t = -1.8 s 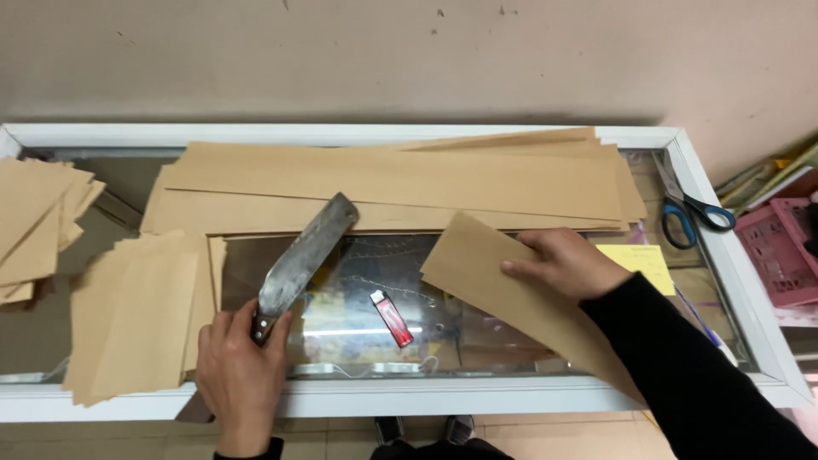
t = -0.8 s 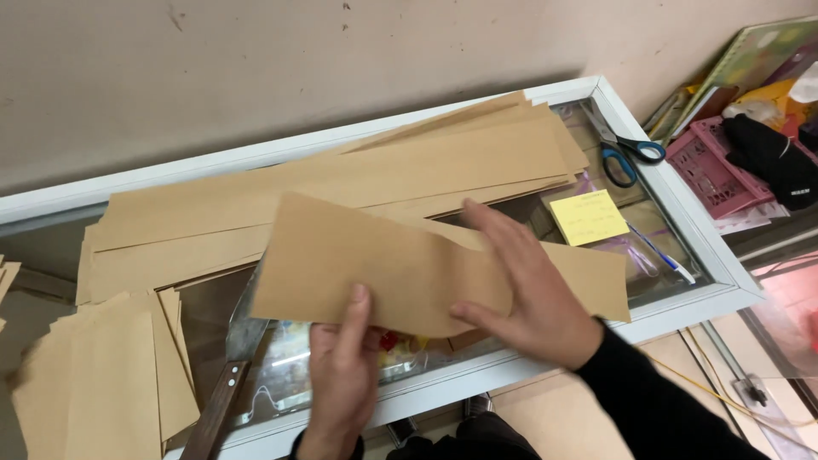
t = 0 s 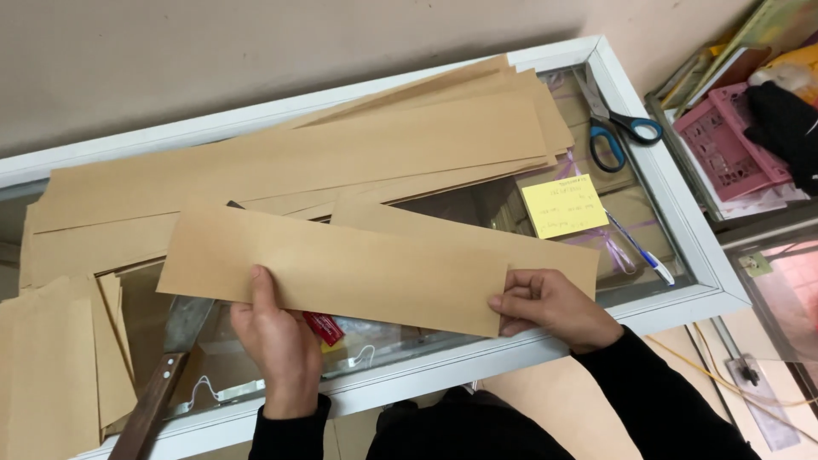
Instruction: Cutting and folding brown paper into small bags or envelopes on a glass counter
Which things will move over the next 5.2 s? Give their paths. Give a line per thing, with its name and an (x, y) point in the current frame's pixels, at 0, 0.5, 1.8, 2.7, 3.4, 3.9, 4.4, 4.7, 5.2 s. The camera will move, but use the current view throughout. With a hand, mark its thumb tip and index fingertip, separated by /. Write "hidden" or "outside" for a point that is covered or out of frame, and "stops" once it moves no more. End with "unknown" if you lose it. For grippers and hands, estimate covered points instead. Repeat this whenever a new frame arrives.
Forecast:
red lighter: (322, 326) (322, 326) (322, 326) (322, 326) (322, 326) (322, 326) (322, 326) (330, 302) (361, 265)
brown paper strip: (335, 271) (432, 265) (448, 276) (449, 277) (452, 279) (436, 279) (430, 275) (430, 275) (440, 276)
left hand: (256, 270)/(261, 261) (415, 293)/(407, 242) (408, 294)/(402, 249) (407, 290)/(398, 249) (411, 296)/(400, 256) (408, 297)/(398, 257) (332, 303)/(289, 270) (344, 317)/(317, 285) (368, 274)/(370, 253)
right hand: (491, 302)/(503, 309) (498, 273)/(510, 296) (500, 278)/(508, 296) (501, 276)/(521, 294) (502, 276)/(509, 296) (407, 287)/(397, 256) (389, 301)/(386, 267) (385, 310)/(383, 272) (387, 312)/(386, 272)

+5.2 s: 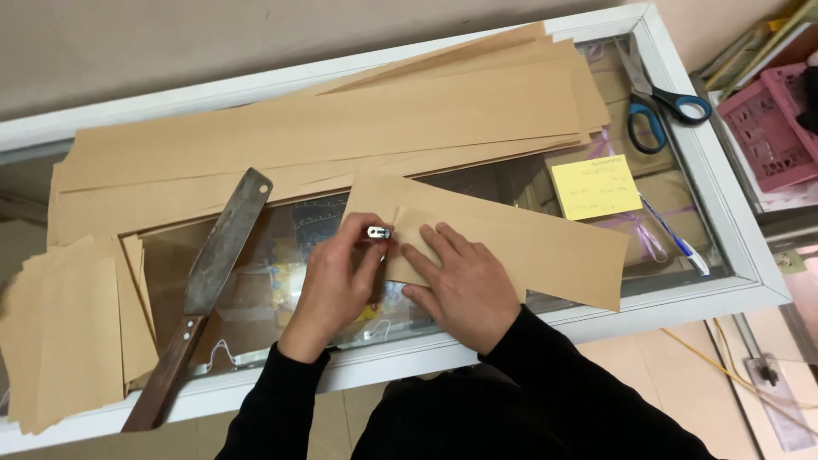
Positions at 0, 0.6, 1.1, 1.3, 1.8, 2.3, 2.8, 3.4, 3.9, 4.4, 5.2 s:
cleaver knife with wooden handle: (199, 302) (199, 302) (199, 302) (199, 302) (199, 302) (199, 302) (199, 302) (202, 300) (290, 291) (334, 284) (375, 269)
red lighter: (378, 239) (390, 189) (380, 235) (372, 268) (319, 310) (305, 314) stops
brown paper strip: (458, 256) (456, 249) (455, 254) (457, 255) (453, 253) (456, 244) (450, 265) (480, 251) (518, 244) (534, 241) (506, 257)
left hand: (384, 249)/(388, 228) (390, 203)/(391, 185) (385, 247)/(386, 229) (379, 278)/(383, 259) (332, 307)/(314, 264) (345, 289)/(323, 249) (389, 264)/(391, 265) (227, 313)/(173, 292) (291, 327)/(258, 284) (337, 311)/(308, 270) (399, 288)/(369, 251)
right hand: (402, 289)/(403, 248) (399, 286)/(403, 247) (401, 288)/(401, 246) (404, 287)/(402, 247) (430, 275)/(437, 216) (433, 275)/(458, 211) (456, 284)/(458, 267) (488, 260)/(478, 265) (526, 248)/(510, 250) (545, 246)/(527, 247) (513, 266)/(504, 266)

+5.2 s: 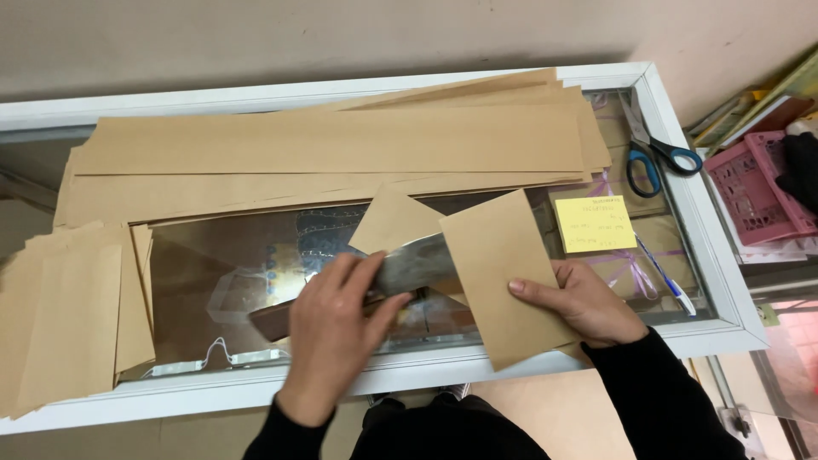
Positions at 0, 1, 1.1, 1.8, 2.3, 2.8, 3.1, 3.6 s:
cleaver knife with wooden handle: (383, 277) (379, 283) (363, 288) (421, 276) (377, 283) (424, 277) (395, 275) (345, 283)
brown paper strip: (507, 279) (518, 299) (522, 302) (508, 303) (520, 306) (506, 312) (512, 314) (502, 325)
left hand: (406, 297)/(381, 258) (394, 305)/(374, 263) (379, 310)/(358, 268) (429, 300)/(413, 258) (394, 309)/(373, 264) (432, 301)/(417, 257) (402, 299)/(386, 255) (352, 305)/(340, 258)
right hand: (514, 287)/(504, 287) (526, 306)/(514, 305) (529, 306)/(516, 305) (517, 311)/(505, 314) (528, 312)/(512, 308) (517, 319)/(499, 318) (522, 322)/(503, 318) (511, 332)/(496, 329)

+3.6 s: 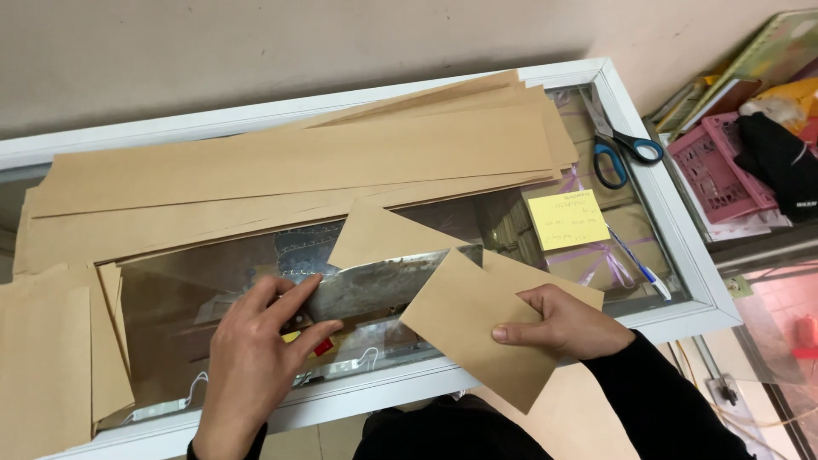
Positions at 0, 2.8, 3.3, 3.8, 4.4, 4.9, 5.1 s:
cleaver knife with wooden handle: (326, 302) hidden hidden (222, 258) stops
brown paper strip: (486, 328) hidden hidden (464, 256) (157, 306) (77, 305) (70, 313)
brown paper strip: (479, 264) (479, 264) (479, 264) (479, 264) (444, 244) (469, 256) (466, 261)

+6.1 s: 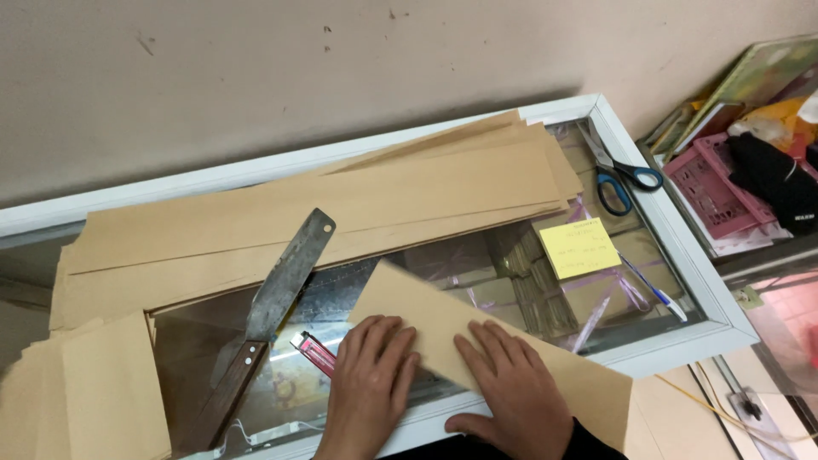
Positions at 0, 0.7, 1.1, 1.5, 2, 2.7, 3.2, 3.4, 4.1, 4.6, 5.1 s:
brown paper strip: (486, 355) (523, 299) (415, 322) (400, 305) (442, 315) (440, 313) (442, 312) (443, 313) (443, 314) (485, 317) (484, 319)
left hand: (415, 356)/(413, 332) (369, 332)/(357, 298) (349, 293)/(356, 289) (306, 302)/(315, 287) (449, 350)/(462, 304) (477, 354)/(454, 301) (401, 336)/(395, 291) (403, 337)/(396, 291) (404, 336)/(397, 292) (453, 341)/(436, 299) (449, 343)/(437, 300)
right hand: (442, 429)/(458, 338) (567, 317)/(544, 305) (511, 355)/(492, 347) (516, 313)/(512, 316) (500, 311)/(499, 319) (490, 312)/(498, 321) (495, 312)/(501, 323) (496, 313)/(503, 322) (496, 313)/(505, 322) (538, 309)/(554, 322) (447, 322)/(440, 303)

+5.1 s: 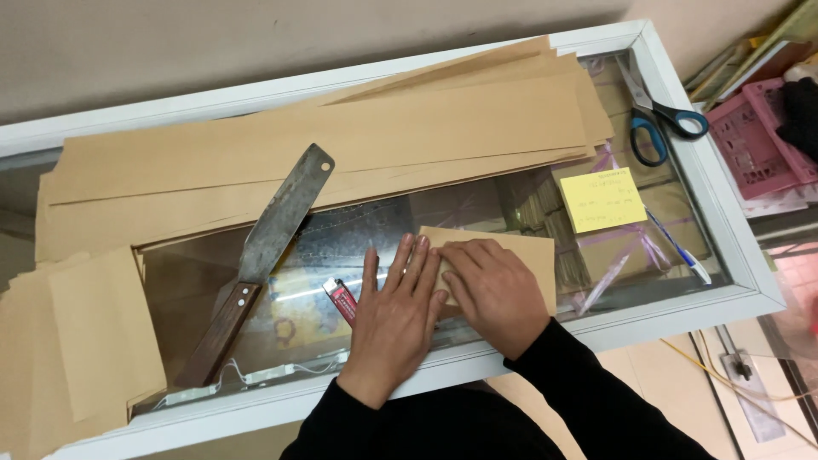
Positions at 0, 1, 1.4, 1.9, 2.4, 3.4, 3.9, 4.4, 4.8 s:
red lighter: (343, 303) (416, 269) (432, 240) (430, 204) (421, 266) (362, 314) stops
brown paper strip: (486, 271) (486, 268) (486, 267) (486, 267) (486, 267) (478, 279) (470, 286) (463, 299) (464, 285)
left hand: (446, 293)/(436, 248) (412, 278)/(414, 258) (417, 249)/(419, 239) (418, 222)/(419, 203) (412, 287)/(415, 275) (368, 299)/(352, 254) (424, 271)/(410, 253) (396, 271)/(394, 279) (335, 268)/(318, 253)
right hand: (446, 272)/(440, 251) (430, 296)/(429, 261) (427, 299)/(427, 260) (428, 299)/(428, 260) (430, 298)/(430, 262) (469, 295)/(506, 223) (455, 306)/(501, 235) (465, 305)/(475, 309) (467, 303)/(462, 307)

